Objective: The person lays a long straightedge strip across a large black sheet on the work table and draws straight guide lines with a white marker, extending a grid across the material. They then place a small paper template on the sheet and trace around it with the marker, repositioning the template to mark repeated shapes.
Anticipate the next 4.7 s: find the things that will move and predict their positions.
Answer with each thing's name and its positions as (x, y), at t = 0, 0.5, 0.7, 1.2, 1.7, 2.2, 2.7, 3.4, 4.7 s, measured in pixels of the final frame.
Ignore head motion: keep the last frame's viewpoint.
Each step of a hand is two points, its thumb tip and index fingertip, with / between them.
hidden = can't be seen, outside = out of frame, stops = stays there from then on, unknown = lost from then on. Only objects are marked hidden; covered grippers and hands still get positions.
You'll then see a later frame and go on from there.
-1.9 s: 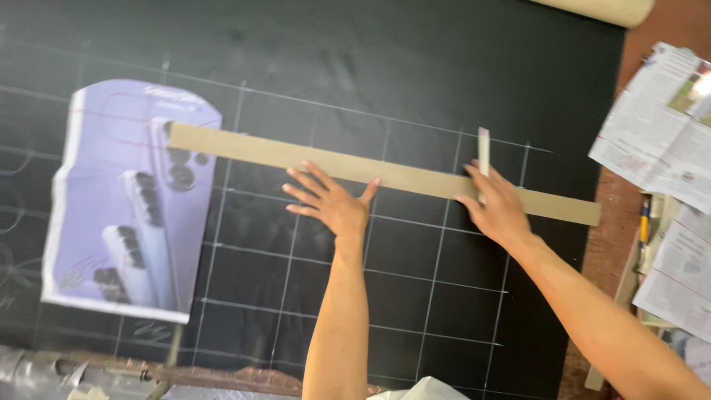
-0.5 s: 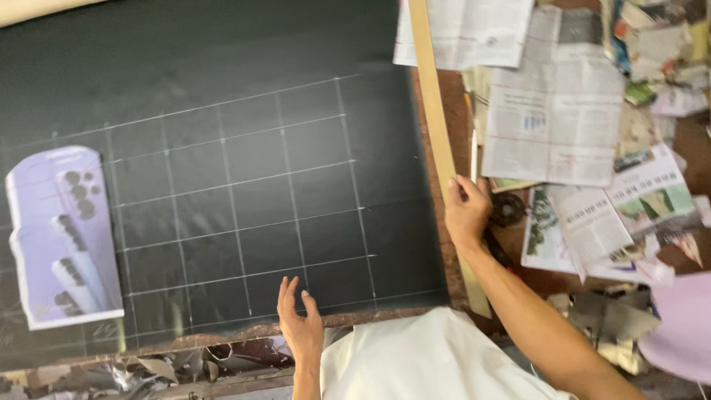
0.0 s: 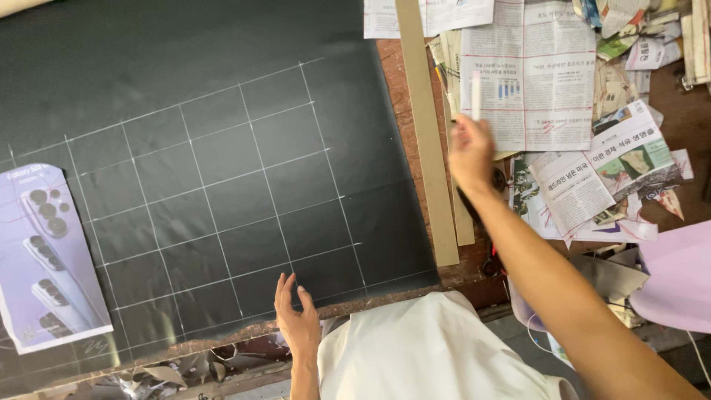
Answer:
white marking pencil: (477, 97) (542, 161) (523, 164) (500, 160) (403, 224) (383, 280) (372, 275) (356, 285) (351, 275)
left hand: (302, 288)/(295, 274) (323, 284)/(313, 271) (330, 289)/(317, 275) (334, 299)/(317, 284) (351, 280)/(346, 261) (325, 273)/(335, 256) (376, 287)/(372, 255) (355, 284)/(350, 271) (352, 284)/(347, 259)
right hand: (456, 128)/(454, 115) (523, 171)/(531, 152) (512, 169)/(512, 156) (499, 158)/(490, 153) (410, 213)/(400, 222) (393, 300)/(374, 259) (376, 272)/(372, 268) (368, 268)/(363, 266) (358, 267)/(348, 267)

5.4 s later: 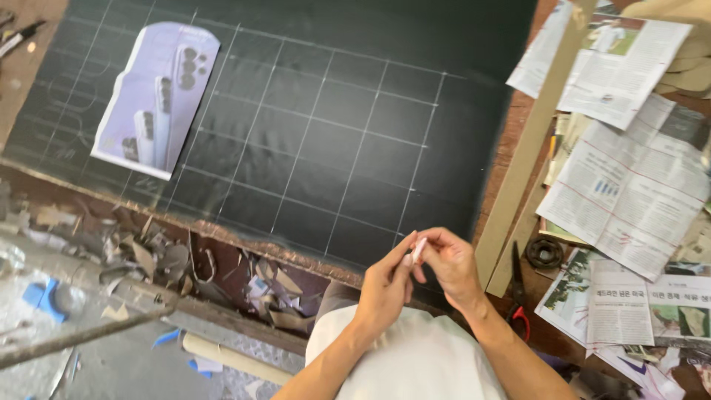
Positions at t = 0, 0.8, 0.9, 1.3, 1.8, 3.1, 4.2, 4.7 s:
white marking pencil: (417, 252) (377, 242) (374, 241) (383, 236) (391, 238) (342, 211) (324, 175) (327, 157)
thin white peeled pencil-wrapper strip: hidden hidden hidden hidden (374, 240) (303, 198) (273, 168) (271, 158)
left hand: (410, 260)/(416, 234) (356, 235)/(361, 228) (356, 236)/(359, 231) (362, 236)/(366, 230) (370, 241)/(369, 243) (278, 214)/(278, 214) (227, 193)/(228, 193) (223, 192)/(225, 192)
right hand: (420, 247)/(416, 243) (388, 249)/(380, 244) (388, 250)/(380, 242) (395, 242)/(389, 234) (398, 246)/(392, 235) (330, 188)/(327, 186) (320, 152)/(319, 153) (321, 145)/(320, 141)

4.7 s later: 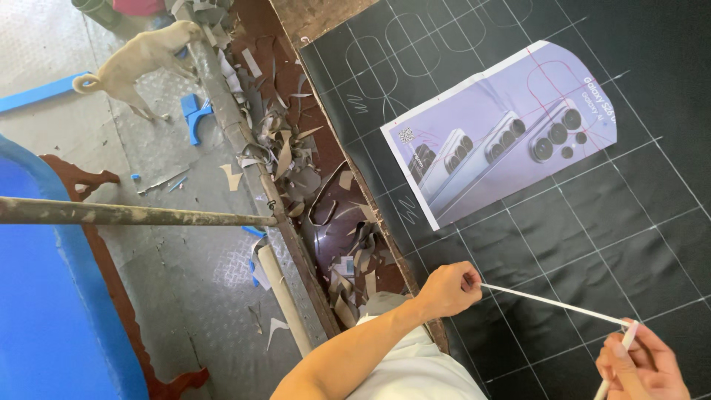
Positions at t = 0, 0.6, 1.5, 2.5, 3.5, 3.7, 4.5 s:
white marking pencil: (615, 362) (630, 360) (662, 370) (641, 359) (586, 358) (622, 379) outside
purple phone-advert paper pattern: (500, 131) (500, 131) (500, 131) (500, 131) (500, 131) (500, 131) (622, 270)
thin white peeled pencil-wrapper strip: (553, 302) (563, 300) (575, 307) (554, 290) (350, 222) hidden hidden
left hand: (478, 289)/(475, 284) (476, 286)/(472, 279) (472, 284)/(468, 279) (449, 260)/(443, 256) (342, 220)/(337, 230) (376, 218)/(381, 201) (547, 353)/(559, 319)
right hand: (623, 347)/(622, 335) (648, 349)/(644, 338) (675, 370)/(662, 359) (663, 344)/(655, 337) (597, 347)/(585, 325) (601, 366)/(602, 351) outside

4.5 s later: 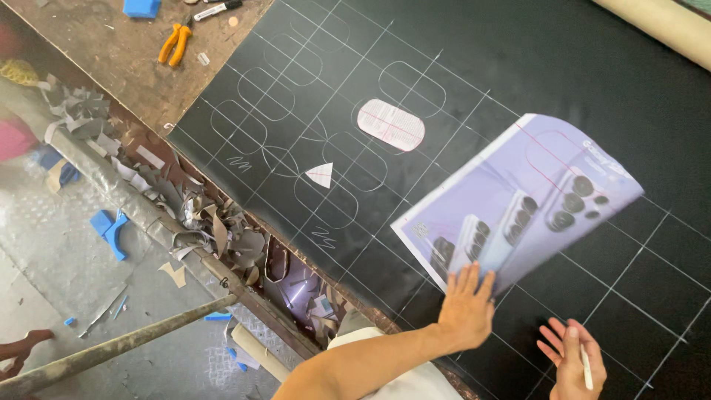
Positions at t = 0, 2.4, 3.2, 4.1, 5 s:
white marking pencil: (584, 361) hidden (512, 244) (564, 217) (559, 209)
purple phone-advert paper pattern: (517, 206) outside stops
small oval paper template: (390, 124) (525, 180) (532, 177) (528, 179) (526, 171)
left hand: (492, 306)/(488, 272) (517, 226)/(541, 202) (527, 200)/(532, 159) (500, 199)/(513, 178) (501, 197)/(511, 170)
right hand: (573, 328)/(569, 322) outside (508, 230)/(520, 217) (537, 212)/(571, 189) (535, 203)/(565, 182)

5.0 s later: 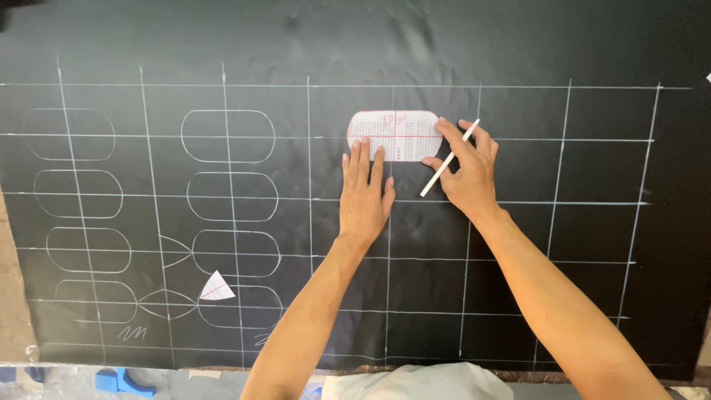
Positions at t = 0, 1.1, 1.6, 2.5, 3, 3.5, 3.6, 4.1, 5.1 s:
white marking pencil: (450, 158) (446, 158) (446, 159) (463, 150) (460, 150) (460, 149) (460, 149) (460, 148) (343, 123)
left hand: (390, 180)/(380, 148) (389, 181)/(382, 148) (389, 181)/(382, 148) (388, 182)/(391, 148) (389, 182)/(370, 145) (390, 180)/(383, 147) (396, 175)/(393, 142) (413, 157)/(403, 130) (424, 153)/(402, 118)
right hand: (425, 162)/(438, 126) (421, 164)/(433, 129) (422, 163)/(434, 130) (452, 140)/(447, 121) (451, 140)/(445, 123) (450, 140)/(444, 124) (450, 141)/(444, 124) (451, 140)/(444, 124) (347, 147)/(348, 145)

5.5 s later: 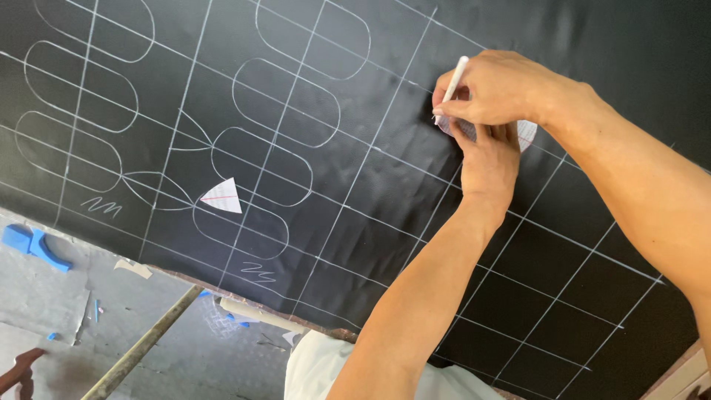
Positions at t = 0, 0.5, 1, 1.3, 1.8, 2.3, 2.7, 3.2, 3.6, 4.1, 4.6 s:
white marking pencil: (451, 89) (455, 52) (534, 51) (582, 104) (573, 155) (587, 116) (549, 108) (565, 125) (559, 179) (452, 177) (427, 145)
right hand: (444, 114)/(445, 114) (449, 78)/(449, 75) (510, 70)/(506, 68) (551, 106)/(550, 102) (553, 142)/(558, 134) (560, 113)/(560, 110) (529, 107)/(525, 93) (545, 123)/(539, 113) (544, 167)/(547, 154) (445, 185)/(455, 165) (423, 136)/(436, 113)

